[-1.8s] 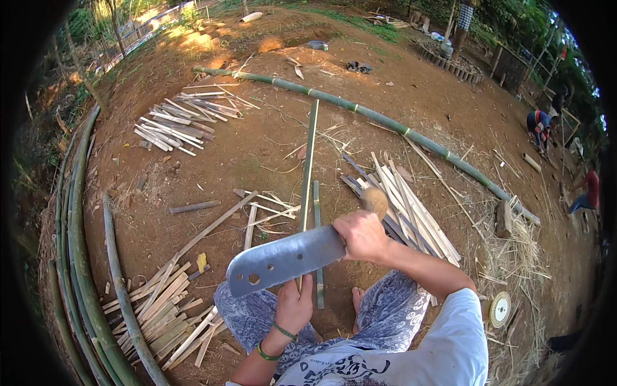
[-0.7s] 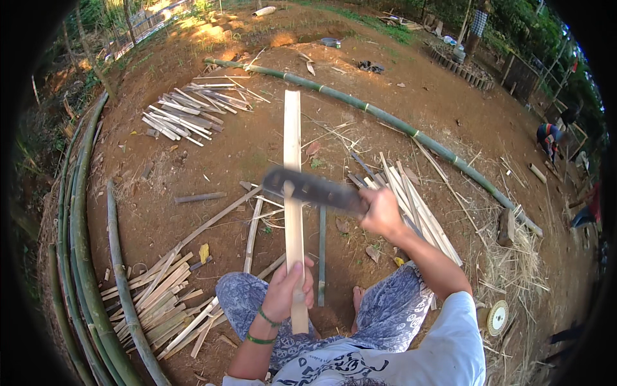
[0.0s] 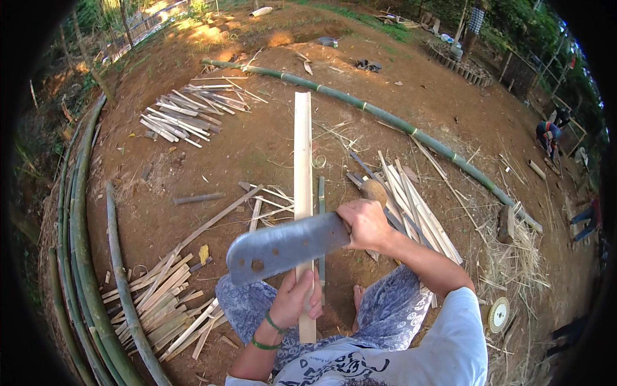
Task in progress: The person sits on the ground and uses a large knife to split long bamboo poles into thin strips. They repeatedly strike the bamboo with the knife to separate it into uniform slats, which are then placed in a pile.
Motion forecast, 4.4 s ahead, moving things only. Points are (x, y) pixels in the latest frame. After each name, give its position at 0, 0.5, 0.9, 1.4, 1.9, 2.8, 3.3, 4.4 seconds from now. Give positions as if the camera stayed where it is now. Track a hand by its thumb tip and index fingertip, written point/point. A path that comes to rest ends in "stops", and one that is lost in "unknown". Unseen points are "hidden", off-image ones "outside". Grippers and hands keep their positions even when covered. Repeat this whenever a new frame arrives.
large knife with wooden handle: (307, 240) (313, 186) (335, 148) (317, 175) (353, 123) (308, 232) (303, 244) (345, 254)
wide green bamboo slat: (304, 205) (306, 235) (294, 218) (304, 220) (310, 228) (292, 205) (305, 213) (303, 236)
left hand: (308, 272)/(317, 279) (303, 298)/(310, 306) (291, 275)/(306, 280) (299, 270)/(310, 282) (300, 292)/(307, 304) (281, 236)/(310, 252) (293, 249)/(311, 267) (307, 249)/(319, 257)
right hand: (342, 223)/(346, 217) (355, 188)/(358, 180) (362, 176)/(363, 169) (354, 191)/(359, 182) (382, 145)/(383, 140) (340, 234)/(341, 227) (339, 236)/(336, 227) (342, 273)/(351, 274)

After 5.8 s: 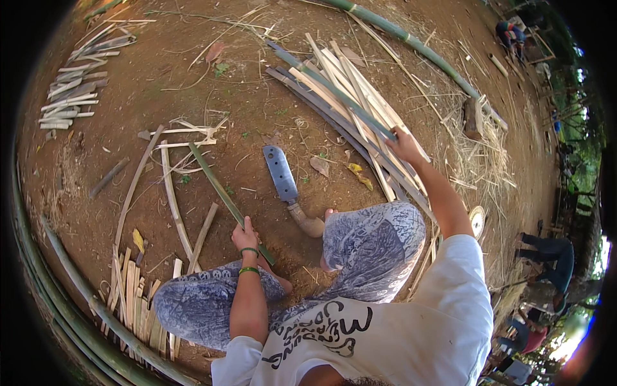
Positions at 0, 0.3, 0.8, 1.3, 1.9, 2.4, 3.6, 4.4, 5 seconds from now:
wide green bamboo slat: (229, 204) (231, 204) (231, 204) (232, 206) (234, 205) (255, 188) (235, 202) stops
narrow green bamboo slat: (342, 98) (352, 118) (347, 112) (344, 105) (317, 118) (303, 122) stops
thin tan bamboo slat: (202, 238) (202, 238) (202, 238) (202, 238) (202, 238) (202, 238) (189, 281) (175, 136) (202, 132)
dark-backed bamboo slat: (174, 205) (174, 205) (174, 205) (174, 205) (174, 205) (174, 205) (174, 205) (172, 234) (179, 232)
left hand: (246, 216)/(251, 226) (245, 218)/(250, 226) (246, 219)/(251, 227) (245, 221)/(250, 230) (252, 220)/(256, 228) (279, 196)/(285, 207) (214, 286)/(202, 297) (219, 292)/(211, 293) (236, 315)/(230, 314)
right hand: (385, 142)/(390, 134) (386, 161)/(385, 147) (396, 159)/(392, 148) (380, 149)/(382, 139) (365, 167)/(368, 157) (297, 205)/(299, 198) (225, 185)/(232, 180) (227, 178)/(230, 183) (248, 182)/(252, 186)

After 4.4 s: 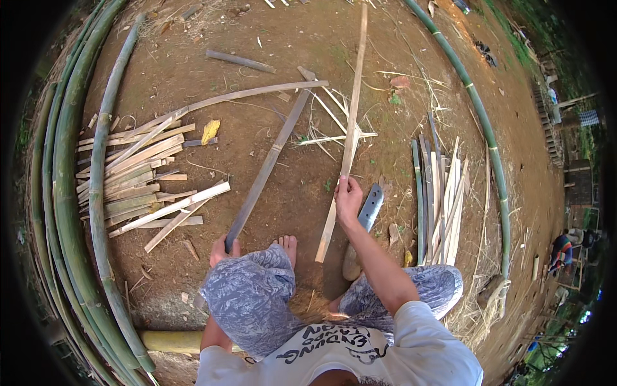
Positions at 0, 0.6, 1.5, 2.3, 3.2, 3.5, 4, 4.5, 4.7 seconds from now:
wide green bamboo slat: (334, 214) (334, 214) (334, 214) (334, 214) (334, 214) (334, 214) (334, 214) (354, 189) (320, 181)
thin tan bamboo slat: (354, 111) (364, 130) (385, 133) (276, 136) (330, 70) (377, 74) (380, 82) stops
dark-backed bamboo slat: (267, 167) (279, 174) (277, 114) (257, 140) (321, 98) (369, 95) (378, 97) stops
left hand: (234, 244)/(225, 238) (229, 276)/(222, 270) (249, 196)/(244, 192) (266, 172)/(263, 166) (261, 158)/(248, 141) (265, 211)/(243, 182) (265, 222)/(238, 192) (259, 217)/(236, 184) (264, 222)/(243, 187)
right hand: (342, 178)/(337, 183) (347, 195)/(342, 200) (369, 198)/(375, 199) (280, 203)/(282, 197) (325, 172)/(337, 161) (372, 150)/(383, 144) (336, 182)/(351, 190) (353, 195)/(348, 187) (328, 187)/(329, 181)

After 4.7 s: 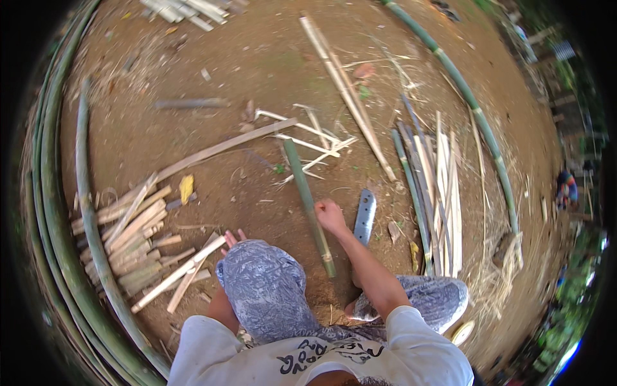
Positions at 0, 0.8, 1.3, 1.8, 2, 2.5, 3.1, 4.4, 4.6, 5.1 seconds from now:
wide green bamboo slat: (308, 207) (293, 220) stops
long tan bamboo slat: (188, 161) (229, 139) (340, 84) (335, 95) stops
dark-backed bamboo slat: (129, 212) (129, 212) (129, 212) (129, 212) (129, 212) (126, 218) (140, 224) (249, 162) (268, 133) (339, 78)
left hand: (267, 255)/(237, 229) (266, 250)/(244, 232) (258, 250)/(238, 233) (261, 250)/(241, 235) (266, 246)/(245, 232) (142, 178)/(144, 205) (170, 190)/(181, 193) (318, 209)/(315, 185) (318, 212)/(313, 224) (253, 244)/(226, 228)
right hand: (319, 206)/(319, 199) (330, 180)/(336, 173) (367, 151)/(374, 148) (328, 171)/(341, 153) (282, 224)/(293, 195) (284, 232)/(297, 199) (279, 232)/(292, 201) (334, 204)/(345, 176) (337, 188)/(349, 165) (368, 150)/(376, 140)

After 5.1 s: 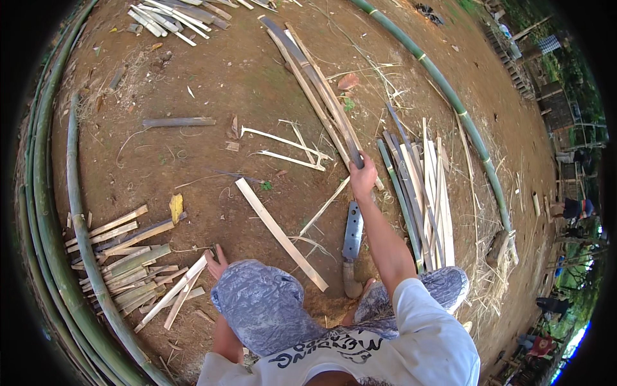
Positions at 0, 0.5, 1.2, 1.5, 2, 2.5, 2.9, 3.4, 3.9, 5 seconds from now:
large knife with wooden handle: (352, 245) (352, 245) (352, 245) (352, 245) (352, 245) (357, 244) (356, 248) (389, 263) (347, 319) (378, 316)
dark-backed bamboo slat: (321, 92) (319, 92) (343, 123) stops
pale bamboo slat with dark back: (174, 291) (174, 291) (175, 289) (195, 288) (258, 217) (221, 111) (233, 150) (317, 244) (322, 266) (364, 268)
left hand: (243, 261)/(216, 246) (257, 267)/(223, 245) (252, 272)/(228, 264) (222, 305)/(227, 306) (172, 238)/(148, 216) (186, 252)/(183, 244) (236, 284)/(246, 252) (314, 277)/(326, 268) (319, 302)/(331, 300) (358, 293)/(362, 285)
right hand: (352, 163)/(361, 153) (344, 158)/(354, 143) (205, 266)/(198, 259) (242, 259)/(242, 255) (355, 192)/(362, 194) (336, 252)/(355, 247) (336, 261)/(351, 254) (362, 266)/(368, 262) (344, 330)/(351, 321) (364, 333)/(374, 325)

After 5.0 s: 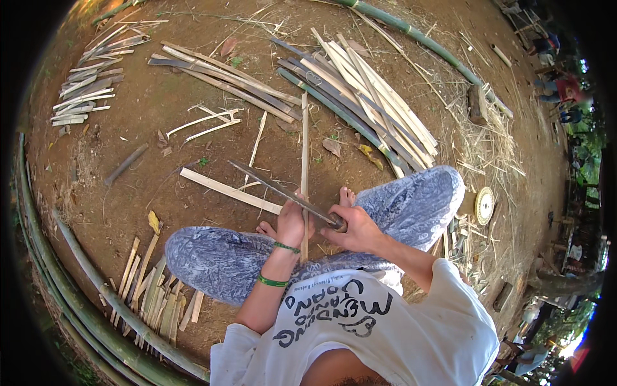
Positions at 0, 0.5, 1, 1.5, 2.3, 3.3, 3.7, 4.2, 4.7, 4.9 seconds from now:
large knife with wooden handle: (292, 198) (277, 216) (285, 183) (281, 211) (282, 227) (484, 157) (457, 217) (509, 187) (369, 102) (330, 128)
pale bamboo slat with dark back: (305, 174) (296, 164) (297, 161) (298, 168) (298, 168) (287, 123) (220, 86) (228, 79) (187, 99) (170, 107)
white plastic spool: (483, 207) (483, 207) (483, 207) (483, 207) (483, 207) (483, 207) (474, 202) (477, 177) (332, 147) (296, 174)
left hand: (299, 195)/(305, 188) (290, 184)/(298, 175) (291, 192)/(292, 184) (291, 193)/(297, 185) (291, 190)/(299, 183) (264, 138)/(279, 138) (209, 100)/(213, 100) (223, 85)/(230, 84) (186, 100)/(195, 108) (176, 109)/(178, 109)
right hand: (325, 232)/(332, 220) (328, 226)/(330, 213) (332, 212)/(331, 201) (328, 218)/(329, 208) (325, 233)/(328, 224) (469, 168)/(471, 171) (474, 213)/(470, 222) (492, 190)/(496, 191) (364, 134)/(366, 130) (329, 163)/(333, 158)

